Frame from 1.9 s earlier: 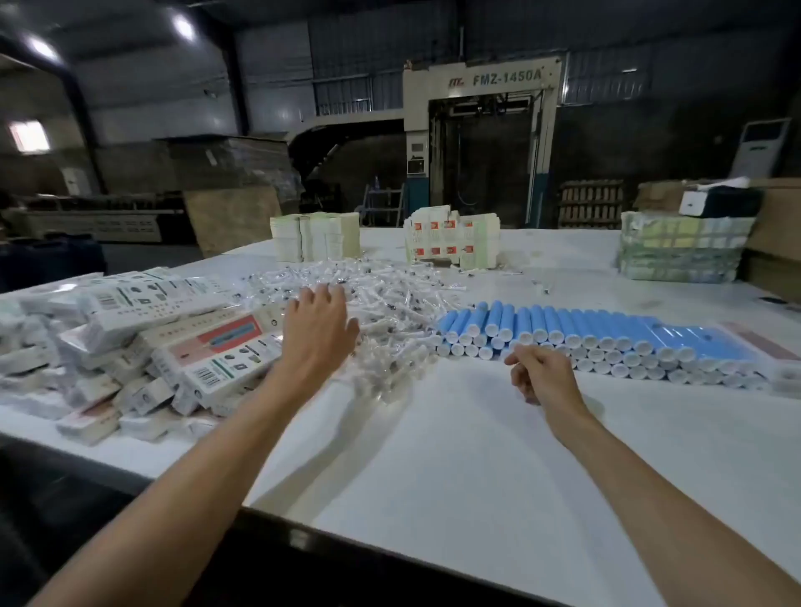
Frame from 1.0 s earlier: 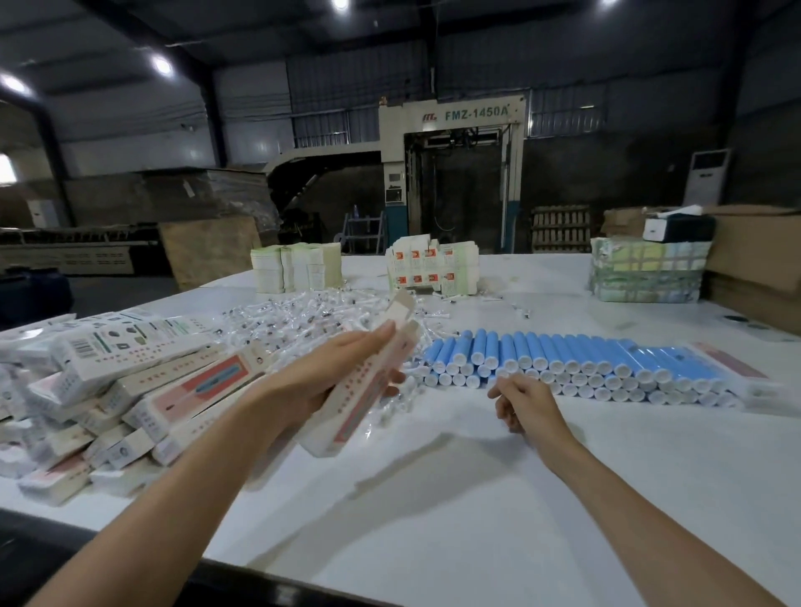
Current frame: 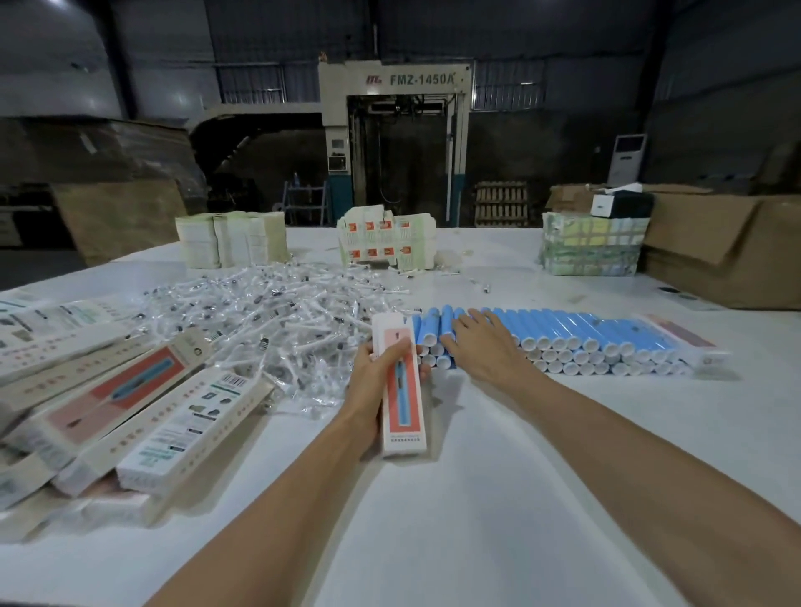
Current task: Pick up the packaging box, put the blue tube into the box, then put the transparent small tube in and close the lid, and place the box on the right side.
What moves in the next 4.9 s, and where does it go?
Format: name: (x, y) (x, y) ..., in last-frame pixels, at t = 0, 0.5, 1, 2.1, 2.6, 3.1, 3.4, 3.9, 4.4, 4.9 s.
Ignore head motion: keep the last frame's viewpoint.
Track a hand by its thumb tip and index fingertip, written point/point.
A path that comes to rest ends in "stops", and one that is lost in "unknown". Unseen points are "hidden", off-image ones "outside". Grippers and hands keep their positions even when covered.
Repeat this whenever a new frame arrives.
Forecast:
white and pink packaging box: (400, 388) (402, 385) (424, 379) (406, 389) (421, 410) (421, 415) (421, 392) (438, 391) (434, 393) (433, 396)
blue tube: (461, 325) (465, 330) (497, 269) (426, 311) hidden hidden hidden hidden hidden hidden
small transparent tube: hidden hidden hidden hidden hidden (341, 317) (479, 264) (453, 282) (446, 293) (438, 309)
left hand: (410, 342)/(397, 344) (413, 335)/(405, 338) (438, 328)/(429, 314) (427, 326)/(425, 319) (413, 387)/(422, 377) (423, 367)/(432, 363) (433, 335)/(417, 311) (449, 337)/(421, 298) stops
right hand: (454, 329)/(460, 332) (486, 366)/(473, 358) (504, 281)/(497, 290) (427, 315)/(425, 297) (362, 363)/(346, 367) (357, 332)/(338, 334) (482, 256)/(512, 229) (457, 271)/(474, 245) (444, 290)/(456, 274) (436, 303)/(439, 301)

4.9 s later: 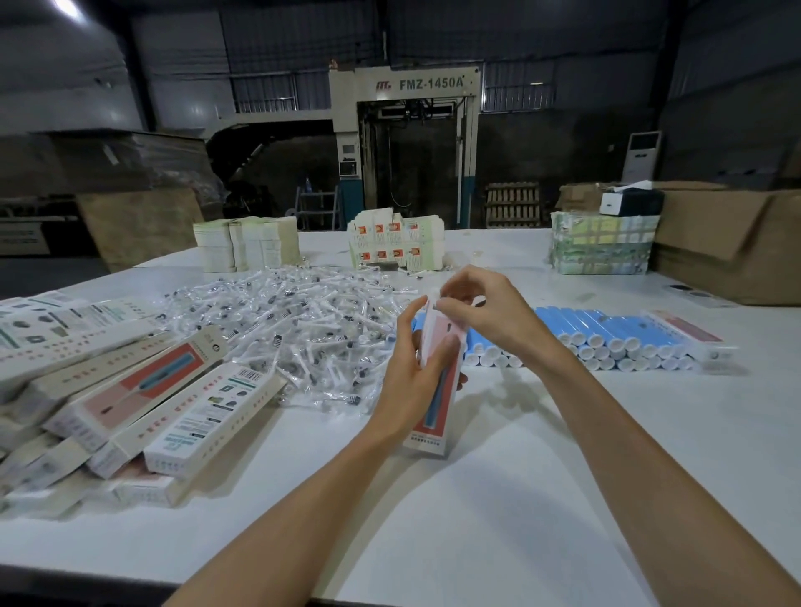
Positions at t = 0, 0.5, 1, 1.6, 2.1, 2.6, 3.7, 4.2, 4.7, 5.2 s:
white and pink packaging box: (434, 384) (428, 374) (458, 386) (459, 403) (459, 411) (460, 402) (461, 405) (457, 417) (460, 402) (465, 397)
left hand: (454, 331)/(425, 296) (438, 322)/(414, 295) (453, 327)/(441, 308) (466, 339)/(458, 320) (470, 344)/(462, 324) (474, 341)/(451, 324) (474, 347)/(461, 313) (474, 355)/(463, 333) (468, 343)/(454, 315) (454, 338)/(429, 328)
right hand: (438, 299)/(442, 296) (452, 319)/(453, 295) (463, 328)/(455, 316) (488, 309)/(485, 303) (483, 326)/(475, 326) (487, 295)/(466, 309) (481, 328)/(470, 330) (476, 332)/(470, 336) (473, 332)/(466, 324) (459, 333)/(464, 310)

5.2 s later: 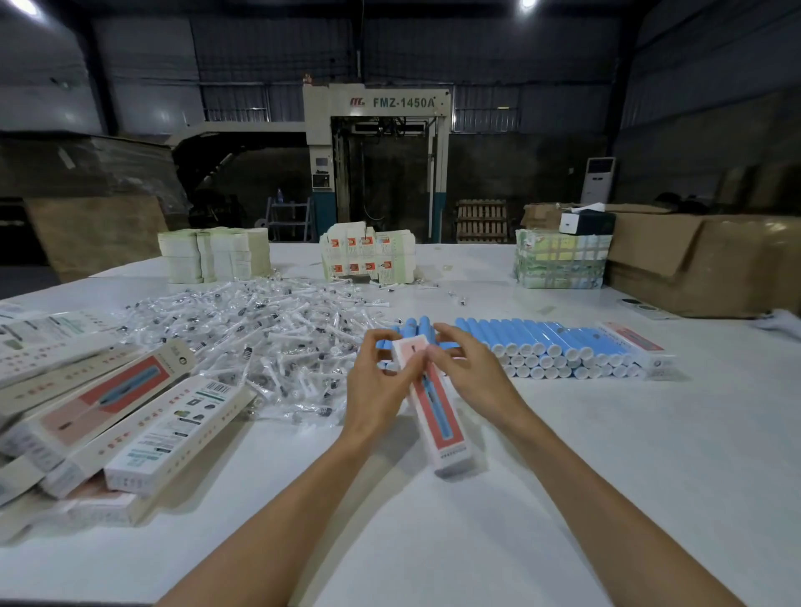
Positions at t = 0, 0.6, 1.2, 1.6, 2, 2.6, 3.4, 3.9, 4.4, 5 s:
white and pink packaging box: (432, 403) (607, 391) outside outside outside hidden hidden hidden hidden hidden
white and pink packaging box: (180, 433) (180, 433) (180, 433) (180, 433) (180, 433) (180, 433) (205, 407) (342, 374) (378, 372) (390, 373)
blue tube: hidden hidden hidden hidden hidden hidden hidden hidden (463, 334) (484, 296)
left hand: (423, 348)/(399, 339) (449, 394)/(450, 375) (436, 404)/(460, 392) (431, 406)/(462, 398) (435, 403)/(459, 399) (288, 382)/(263, 362) (242, 404)/(203, 367) (362, 326)/(355, 346) (372, 344)/(380, 346) (392, 349)/(386, 342)
right hand: (428, 344)/(433, 322) (588, 411)/(597, 370) outside outside (550, 351)/(547, 358) (425, 383)/(422, 395) (423, 385)/(420, 398) (425, 384)/(424, 398) (444, 338)/(473, 330) (488, 305)/(477, 309)

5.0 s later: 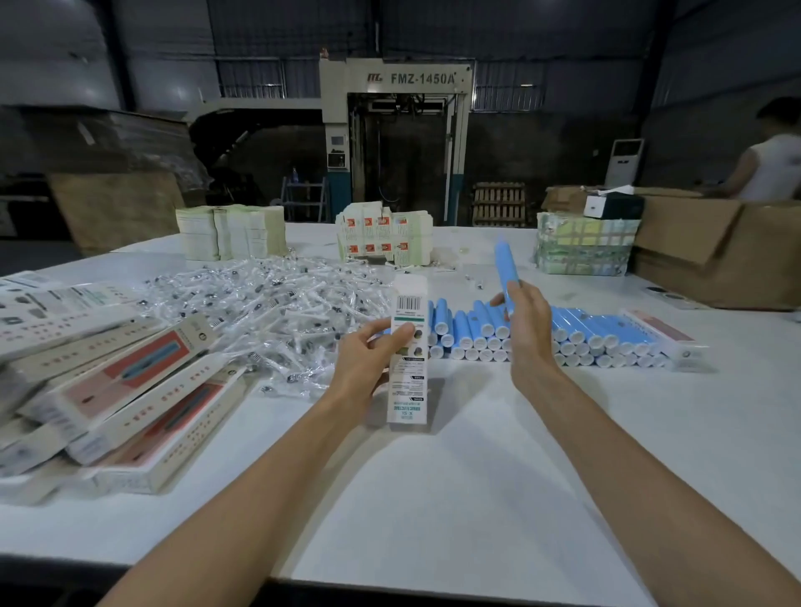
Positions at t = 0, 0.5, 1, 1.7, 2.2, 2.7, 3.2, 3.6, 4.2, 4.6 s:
white and pink packaging box: (408, 354) (423, 360) (425, 363) (421, 367) (424, 376) (426, 386) (429, 367) stops
blue tube: (508, 278) (465, 231) (453, 256) hidden hidden hidden hidden hidden hidden hidden
small transparent tube: hidden hidden hidden hidden hidden (398, 272) (470, 249) (438, 274) (439, 281) hidden
left hand: (411, 330)/(404, 323) (429, 334)/(417, 320) (433, 334)/(421, 317) (424, 344)/(420, 338) unknown
right hand: (512, 287)/(499, 291) (446, 257)/(469, 227) (442, 254)/(447, 256) (430, 274)/(433, 266) (341, 374)/(329, 367) (394, 281)/(394, 279) (463, 263)/(484, 222) (433, 278)/(438, 261) (442, 275)/(440, 267) (430, 290)/(426, 300)

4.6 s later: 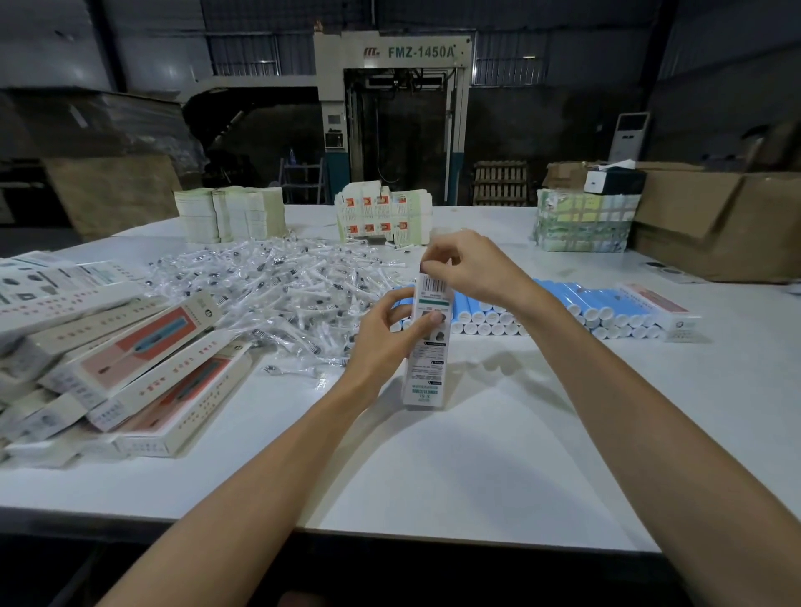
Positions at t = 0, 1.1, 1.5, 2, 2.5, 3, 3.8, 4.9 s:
white and pink packaging box: (429, 338) (441, 360) (443, 369) (443, 366) (447, 366) (442, 360) (439, 346) outside
left hand: (439, 308)/(420, 286) (441, 325)/(431, 289) (449, 334)/(442, 300) (451, 330)/(435, 294) (456, 333)/(434, 293) (447, 325)/(433, 279) (432, 316)/(413, 288) (440, 357)/(455, 329)
right hand: (428, 263)/(424, 273) (442, 308)/(437, 305) (461, 299)/(454, 292) (463, 277)/(454, 291) (457, 295)/(451, 294) (455, 291)/(443, 292) (458, 289)/(448, 288) outside

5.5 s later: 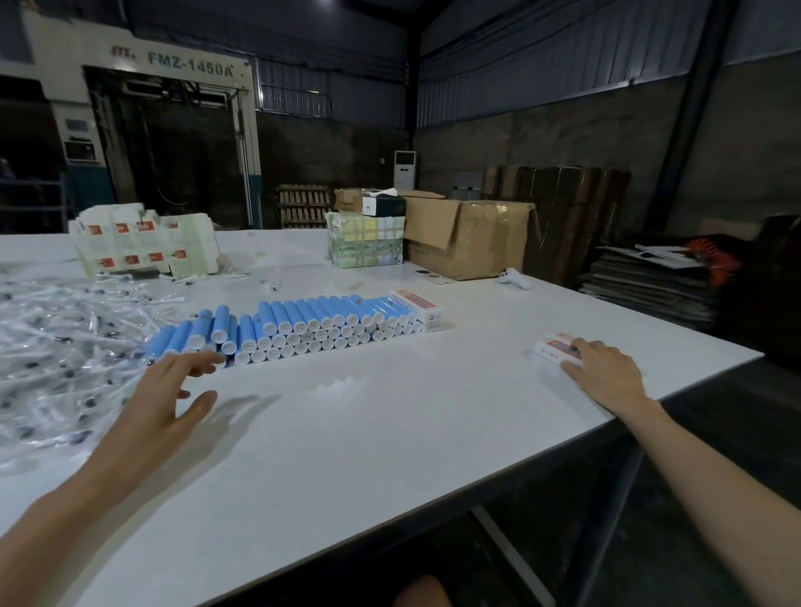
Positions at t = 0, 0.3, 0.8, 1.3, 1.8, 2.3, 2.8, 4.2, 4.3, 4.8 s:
white and pink packaging box: outside outside outside outside outside outside (197, 385) (90, 373) (102, 376) (183, 373)
blue tube: hidden hidden hidden hidden hidden hidden hidden (228, 287) (243, 277) (295, 278)
left hand: (209, 399)/(223, 365) (214, 401)/(230, 371) (194, 391)/(213, 388) outside outside (35, 370)/(12, 338) (219, 341)/(192, 335) (146, 339)/(145, 336) (156, 341)/(154, 336) (221, 345)/(220, 332)
right hand: (566, 361)/(576, 345) (571, 350)/(583, 338) (288, 327)/(304, 347) (162, 398)/(185, 415) (165, 399)/(187, 418) (141, 348)/(126, 366) (223, 329)/(232, 333) (221, 285)/(233, 288) (239, 270)/(242, 281) (296, 274)/(288, 273)

